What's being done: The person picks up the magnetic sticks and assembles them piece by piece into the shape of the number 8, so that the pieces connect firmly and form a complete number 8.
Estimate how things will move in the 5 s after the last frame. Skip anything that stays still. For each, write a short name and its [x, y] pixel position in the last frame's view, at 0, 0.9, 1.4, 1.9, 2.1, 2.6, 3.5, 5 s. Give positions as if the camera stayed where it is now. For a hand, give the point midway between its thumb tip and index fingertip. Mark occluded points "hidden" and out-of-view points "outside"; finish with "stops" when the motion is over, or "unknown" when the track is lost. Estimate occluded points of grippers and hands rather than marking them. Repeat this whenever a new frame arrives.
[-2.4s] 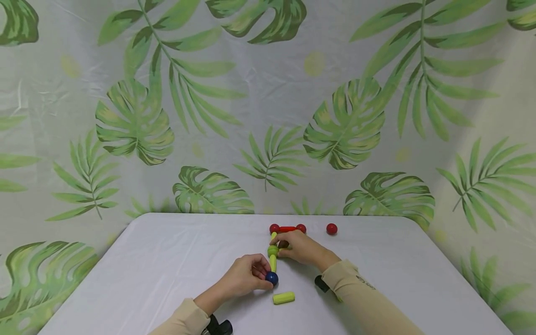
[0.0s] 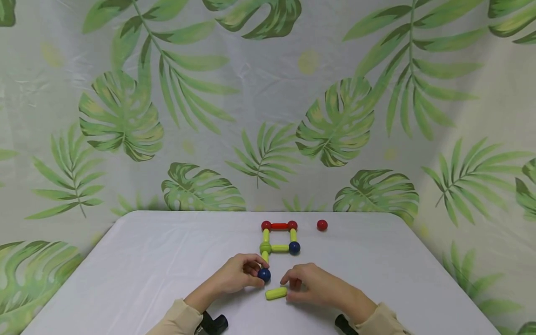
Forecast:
yellow-green magnetic stick: [276, 293] [276, 293] [283, 286] [283, 279] stops
right hand: [287, 291] [286, 292] [292, 286] [293, 279] [292, 278] [291, 277] [291, 277] [328, 222]

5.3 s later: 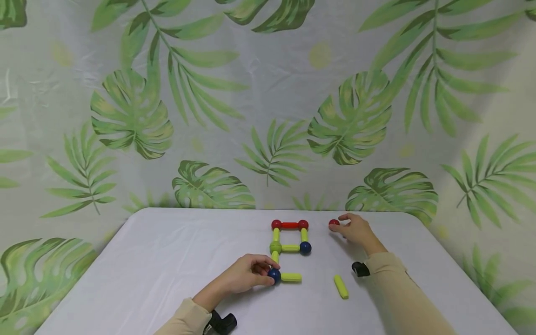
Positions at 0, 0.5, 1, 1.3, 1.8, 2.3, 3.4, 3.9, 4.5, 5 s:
red magnetic ball: [334, 225] [334, 225] [334, 226] [333, 228] [333, 236] [326, 253] [311, 273] [309, 276] stops
left hand: [280, 273] [280, 273] [280, 273] [280, 273] [280, 273] [281, 273] [280, 273] [280, 274] [280, 273] [279, 253]
right hand: [338, 223] [336, 226] [336, 226] [336, 229] [336, 238] [330, 254] [315, 275] [312, 276] [311, 279] [324, 271]

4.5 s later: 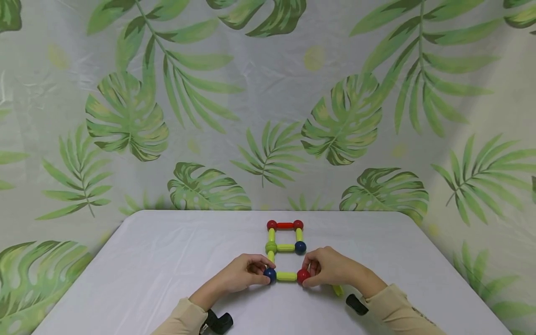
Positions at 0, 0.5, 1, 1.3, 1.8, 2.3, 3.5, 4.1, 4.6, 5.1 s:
yellow-green magnetic stick: [337, 288] [337, 288] [337, 288] [337, 288] [337, 283] [330, 267] [305, 259] stops
left hand: [276, 272] [274, 252] stops
right hand: [306, 278] [319, 269] [335, 274] [337, 277] [338, 280] [331, 265] [309, 258] stops

